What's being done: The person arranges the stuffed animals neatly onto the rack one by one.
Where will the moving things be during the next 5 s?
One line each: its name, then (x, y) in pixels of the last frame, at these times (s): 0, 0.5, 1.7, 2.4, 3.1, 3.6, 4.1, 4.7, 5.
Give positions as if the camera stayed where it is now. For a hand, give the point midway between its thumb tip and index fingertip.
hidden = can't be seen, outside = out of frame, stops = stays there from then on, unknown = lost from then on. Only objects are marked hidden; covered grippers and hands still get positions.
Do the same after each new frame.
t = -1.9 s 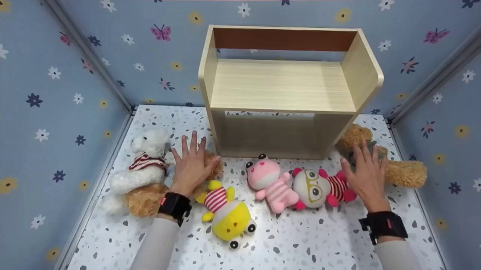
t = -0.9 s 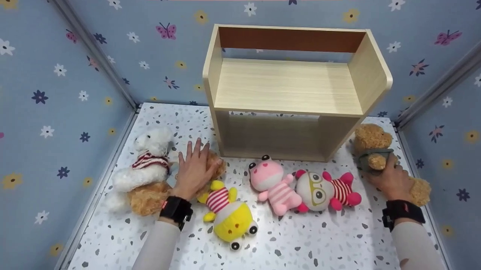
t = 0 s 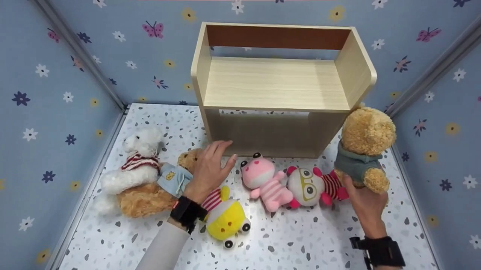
tan teddy bear in green sweater: (359, 164) (315, 162) (277, 169) (284, 153) (297, 129) (296, 127) stops
left hand: (229, 146) (274, 163) (261, 164) (268, 153) (268, 168) (264, 173) stops
right hand: (348, 171) (311, 164) (286, 167) (282, 158) (297, 130) (301, 122) (298, 121) (293, 121) (291, 140)

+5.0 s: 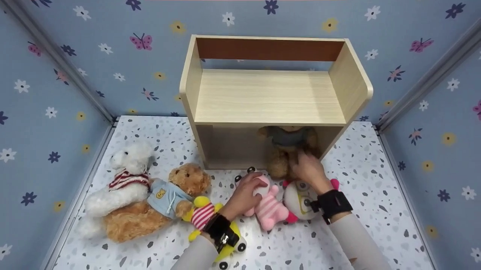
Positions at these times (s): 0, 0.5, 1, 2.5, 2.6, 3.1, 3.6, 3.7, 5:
tan teddy bear in green sweater: (289, 140) (289, 144) (285, 151) (294, 155) stops
brown teddy bear in light blue shirt: (167, 198) (167, 198) (167, 198) (172, 201) (172, 201) (173, 198) (190, 186) (196, 186) (258, 178)
left hand: (257, 188) (261, 192) (252, 184) (185, 171) (185, 172) (180, 168) (200, 166) (206, 167) (249, 159)
right hand: (286, 153) (287, 156) (288, 159) (306, 176) (305, 176) (307, 175) (292, 175) (288, 176) (261, 178)

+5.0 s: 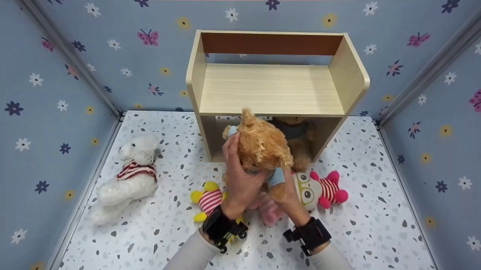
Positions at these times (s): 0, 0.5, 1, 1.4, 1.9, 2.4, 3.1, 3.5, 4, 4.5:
brown teddy bear in light blue shirt: (259, 165) (266, 171) (264, 166) (265, 157) (256, 146) (243, 137) (245, 131) (251, 128) (262, 128) (259, 131)
left hand: (251, 145) (248, 152) (230, 150) (238, 157) (243, 146) (230, 139) (231, 129) (234, 122) (245, 119) (247, 126)
right hand: (262, 167) (262, 168) (264, 165) (264, 157) (258, 147) (273, 140) (274, 151) stops

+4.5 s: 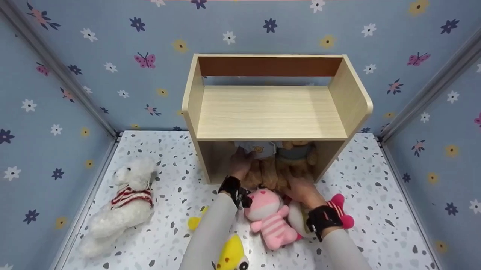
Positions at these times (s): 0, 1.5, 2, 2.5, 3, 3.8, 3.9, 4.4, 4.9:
left hand: (246, 147) (248, 165) (234, 166) (209, 172) (173, 166) (128, 177) (128, 181) (126, 188) (116, 187)
right hand: (275, 173) (275, 173) (285, 172) (298, 177) (298, 179) (297, 180) (296, 180) stops

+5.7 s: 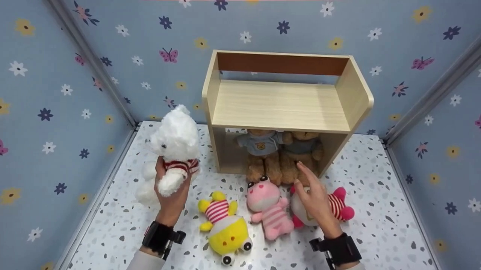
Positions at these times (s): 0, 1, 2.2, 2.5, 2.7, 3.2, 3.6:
white teddy bear in striped sweater: (177, 166) (237, 179) (255, 183) (257, 185) (257, 187) (254, 185) (246, 181)
left hand: (173, 159) (226, 172) (244, 185) (239, 170) (240, 171) (247, 187) (240, 181)
right hand: (291, 169) (277, 164) (286, 168) (288, 166) (287, 167) (277, 158) (272, 149)

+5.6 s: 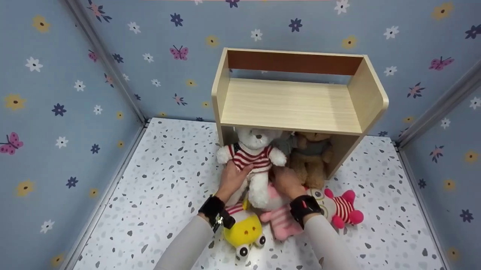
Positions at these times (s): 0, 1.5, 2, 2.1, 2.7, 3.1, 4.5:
white teddy bear in striped sweater: (251, 158) (248, 144) stops
left hand: (243, 163) (245, 148) (255, 157) (258, 158) (248, 150) (248, 148) (245, 171)

